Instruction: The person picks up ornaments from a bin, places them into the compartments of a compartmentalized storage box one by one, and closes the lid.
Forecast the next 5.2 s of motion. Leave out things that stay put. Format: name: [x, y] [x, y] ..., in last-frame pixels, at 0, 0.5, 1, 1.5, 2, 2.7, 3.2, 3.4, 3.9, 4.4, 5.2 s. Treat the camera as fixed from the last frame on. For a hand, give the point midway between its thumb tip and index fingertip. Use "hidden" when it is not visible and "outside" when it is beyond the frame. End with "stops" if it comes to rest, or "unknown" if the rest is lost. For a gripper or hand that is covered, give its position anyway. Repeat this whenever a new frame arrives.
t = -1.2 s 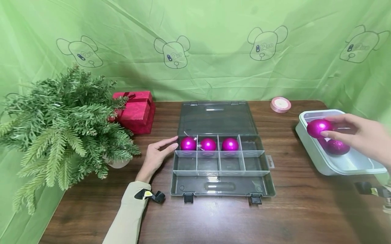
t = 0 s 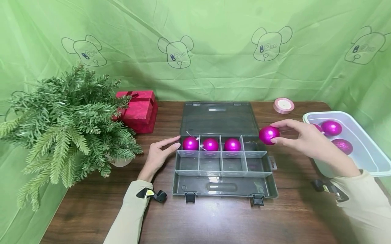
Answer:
shiny magenta ball ornament: [269, 135] [257, 139] [254, 142] stops
right hand: [273, 134] [259, 139] [256, 140] [255, 142] [261, 138] [284, 125] [308, 124] [315, 125] [324, 125] [321, 126] [317, 130]

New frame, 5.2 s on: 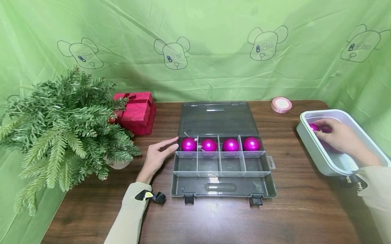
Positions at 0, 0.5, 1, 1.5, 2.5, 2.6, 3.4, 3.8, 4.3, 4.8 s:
shiny magenta ball ornament: [313, 128] [315, 128] [318, 127] [322, 127] [313, 117] [310, 117] [254, 121] [233, 127] [211, 135] [194, 142]
right hand: [315, 129] [315, 129] [322, 124] [328, 124] [320, 116] [316, 116] [257, 120] [235, 126] [212, 134] [192, 141]

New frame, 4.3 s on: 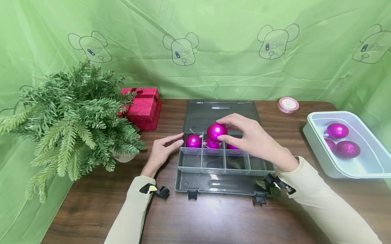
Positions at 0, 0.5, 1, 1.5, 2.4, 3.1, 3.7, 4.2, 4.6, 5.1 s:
shiny magenta ball ornament: [217, 133] [200, 138] [193, 146] [190, 155] [192, 160] stops
right hand: [218, 132] [198, 138] [190, 146] [186, 155] [204, 146] [260, 122] [310, 120] [334, 130] [332, 140] [330, 144]

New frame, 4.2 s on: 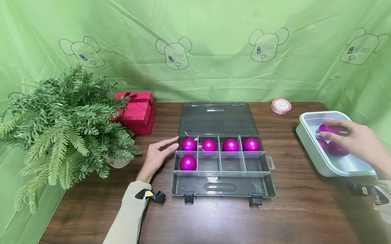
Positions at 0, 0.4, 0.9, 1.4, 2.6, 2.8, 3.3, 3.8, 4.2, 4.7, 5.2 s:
glittery magenta ball ornament: [322, 144] [322, 144] [322, 144] [323, 140] [327, 128] [314, 127] [275, 130] [246, 137] [229, 144] [214, 154] [210, 159]
right hand: [325, 129] [324, 140] [322, 144] [323, 142] [333, 127] [322, 125] [280, 130] [250, 136] [232, 142] [215, 153] [209, 159]

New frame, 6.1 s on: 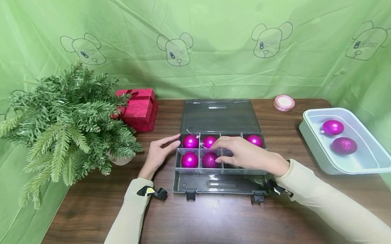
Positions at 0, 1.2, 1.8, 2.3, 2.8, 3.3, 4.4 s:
glittery magenta ball ornament: [344, 146] [344, 146] [344, 146] [344, 146] [344, 146] [345, 145] [336, 126]
right hand: [213, 157] [278, 128] [323, 123] [340, 130] [349, 136] [348, 141] [341, 123]

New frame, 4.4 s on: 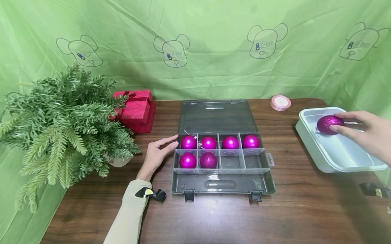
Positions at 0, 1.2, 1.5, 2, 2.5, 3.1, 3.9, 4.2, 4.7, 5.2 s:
glittery magenta ball ornament: [330, 125] [259, 137] [244, 144] [232, 158] [230, 158] [235, 157] [229, 160] stops
right hand: [336, 122] [262, 136] [245, 144] [234, 154] [232, 158] [234, 159] [241, 152] [265, 134] [306, 119] [329, 120]

